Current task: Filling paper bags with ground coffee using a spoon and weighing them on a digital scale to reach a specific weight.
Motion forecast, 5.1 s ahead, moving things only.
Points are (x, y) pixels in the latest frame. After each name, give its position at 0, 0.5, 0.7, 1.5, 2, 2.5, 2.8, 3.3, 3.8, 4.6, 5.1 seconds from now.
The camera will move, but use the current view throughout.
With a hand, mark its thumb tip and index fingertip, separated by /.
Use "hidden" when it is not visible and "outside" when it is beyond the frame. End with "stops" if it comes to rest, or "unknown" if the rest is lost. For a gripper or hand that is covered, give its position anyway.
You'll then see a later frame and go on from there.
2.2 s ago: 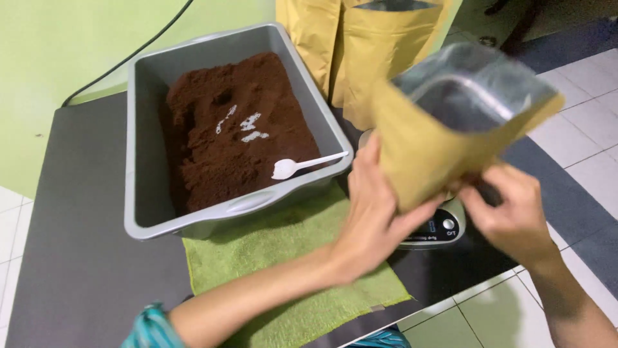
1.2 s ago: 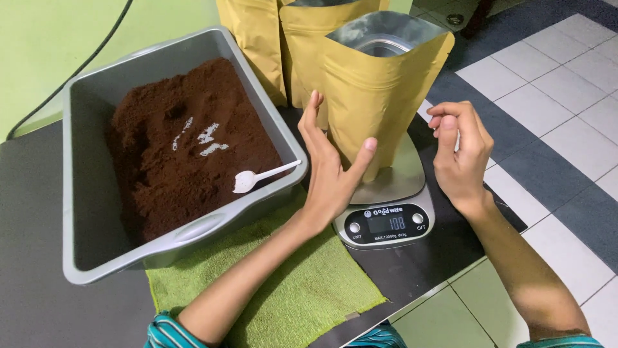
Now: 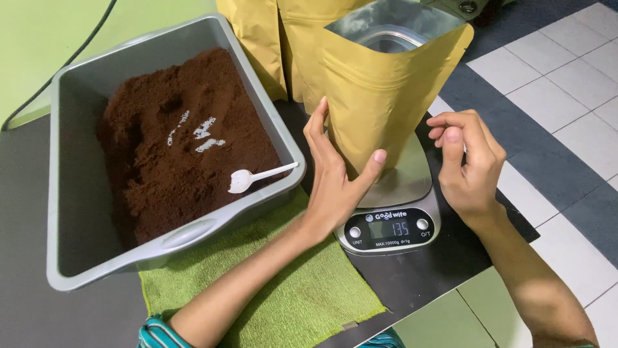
yellow paper pouch: (384, 92) (384, 92) (384, 92) (384, 92) (383, 90) (418, 43) (252, 28) (64, 58) (167, 113) (169, 122) (160, 119)
white plastic spoon: (260, 176) (260, 176) (260, 176) (260, 176) (260, 176) (260, 176) (254, 178) (245, 180) (240, 20) (197, 73) (191, 62)
left hand: (382, 153)/(321, 102) (391, 156)/(322, 102) (392, 158)/(321, 103) (391, 158)/(321, 106) (399, 161)/(331, 106) (423, 170)/(332, 78) (265, 171)/(129, 42) (141, 154)/(20, 75) (170, 192)/(120, 118) (168, 198)/(128, 125) (163, 193)/(114, 124)
right hand: (456, 124)/(433, 124) (447, 129)/(429, 124) (447, 129)/(430, 124) (452, 133)/(435, 126) (430, 135)/(427, 121) (443, 124)/(458, 116) (328, 112)/(324, 94) (256, 176)/(272, 171) (272, 22)/(263, 12) (193, 93)/(175, 101) (214, 51)/(215, 58)

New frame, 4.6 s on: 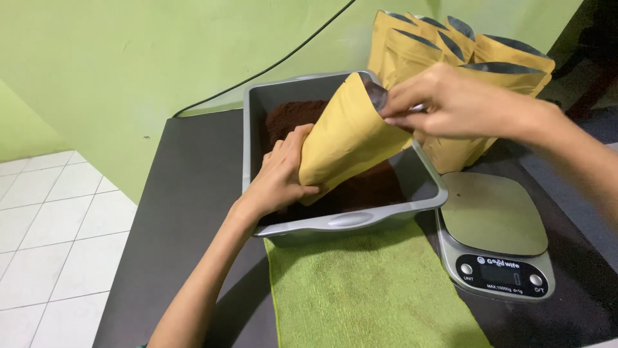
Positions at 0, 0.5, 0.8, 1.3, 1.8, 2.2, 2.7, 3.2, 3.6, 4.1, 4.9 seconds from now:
yellow paper pouch: (350, 137) (340, 134) (328, 129) (311, 107) (353, 138) (347, 131) (327, 127) (302, 109) (342, 123) (377, 248) (539, 149)
white plastic spoon: (410, 108) (396, 101) (406, 76) (411, 95) (402, 109) (394, 121) (410, 84) (412, 121) (398, 196) stops
left hand: (319, 194)/(317, 133) (315, 189)/(304, 130) (318, 184)/(295, 129) (314, 167)/(280, 113) (321, 193)/(316, 130) (319, 189)/(311, 127) (318, 186)/(294, 128) (320, 163)/(275, 110) (396, 215)/(293, 135) (398, 310)/(344, 240) (541, 208)/(486, 145)
right hand: (400, 120)/(378, 123) (417, 97)/(411, 102) (442, 71)/(435, 73) (455, 99)/(445, 89) (393, 123)/(381, 118) (395, 120)/(387, 120) (449, 81)/(442, 78) (459, 129)/(444, 118) (434, 201)/(423, 172) (419, 293)/(409, 280) (534, 198)/(538, 201)

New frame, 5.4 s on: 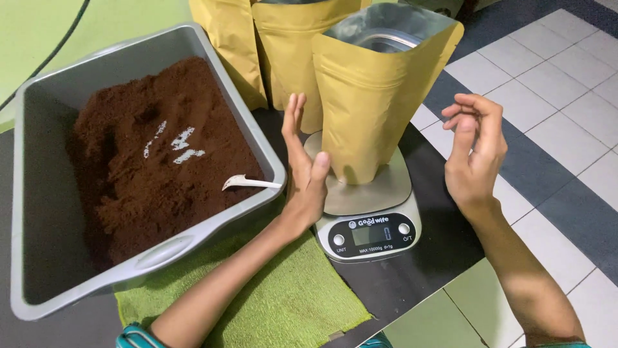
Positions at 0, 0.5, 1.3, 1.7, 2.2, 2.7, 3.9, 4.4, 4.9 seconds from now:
yellow paper pouch: (375, 94) (375, 94) (410, 168) (240, 268) (230, 267) (248, 267) (226, 330) (222, 330) (207, 341)
left hand: (327, 153)/(290, 96) (321, 161)/(291, 104) (391, 263)/(331, 160) outside/(217, 252) (242, 345)/(237, 277) (234, 320)/(236, 262) (198, 321)/(208, 301) (176, 312)/(175, 291) (186, 327)/(185, 310)
right hand: (469, 118)/(458, 100) (460, 122)/(450, 110) (446, 126)/(462, 112) (326, 241)/(312, 200) (278, 316)/(263, 233) (277, 285)/(268, 226) (271, 289)/(259, 277) (275, 281)/(286, 275) (243, 307)/(247, 285)

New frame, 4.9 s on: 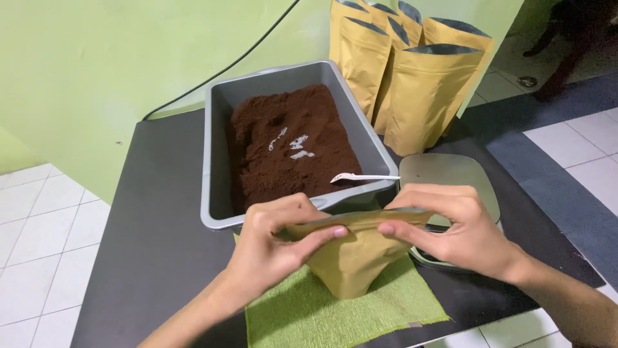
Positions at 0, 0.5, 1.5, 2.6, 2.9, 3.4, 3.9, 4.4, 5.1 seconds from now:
yellow paper pouch: (352, 249) (357, 262) (317, 334) (164, 98) (150, 119) stops
white plastic spoon: (362, 177) (362, 177) (362, 177) (362, 177) (362, 177) (362, 177) (341, 177) (332, 147) (276, 115)
yellow paper pouch: (428, 100) (428, 100) (428, 100) (428, 100) (428, 100) (391, 47) (111, 59) (76, 80) (83, 77)
left hand: (344, 234)/(338, 227) (352, 246)/(358, 235) (291, 325)/outside (141, 90)/(140, 89) (147, 41)/(99, 10) (348, 135)/(249, 12) (169, 48)/(41, 13) (120, 84)/outside (126, 91)/outside
right hand: (381, 233)/(381, 223) (363, 242)/(366, 230) (325, 330)/(361, 328) (437, 77)/(439, 76) (451, 64)/(460, 41) (446, 2)/outside (342, 179)/(356, 176) (355, 140)/(360, 140) (283, 113)/(278, 117)

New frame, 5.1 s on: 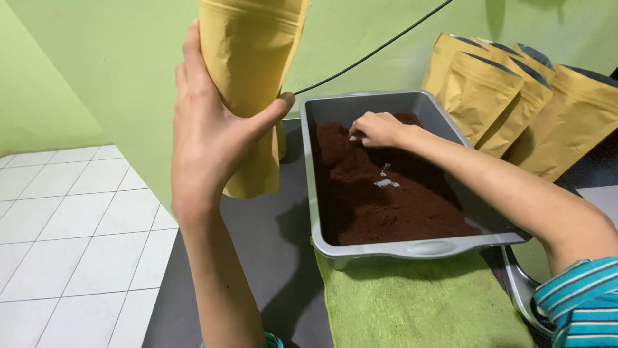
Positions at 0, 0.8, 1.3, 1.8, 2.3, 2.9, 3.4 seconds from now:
white plastic spoon: (354, 138) (407, 220) (346, 155) (346, 169) (346, 187) (433, 202) (342, 195)
yellow paper pouch: (251, 82) (275, 84) (260, 84) (259, 82) (262, 81) (260, 84) (249, 86)
left hand: (289, 101)/(197, 18) (315, 99)/(237, 17) (301, 94)/(212, 12) (303, 92)/(218, 12) (305, 93)/(228, 13) (304, 93)/(239, 26) (293, 90)/(226, 35)
right hand: (361, 137)/(353, 140) (432, 199)/(416, 201) (360, 147)/(352, 147) (413, 160)/(422, 153) (354, 186)/(360, 189) (448, 200)/(449, 197) (346, 186)/(335, 187)

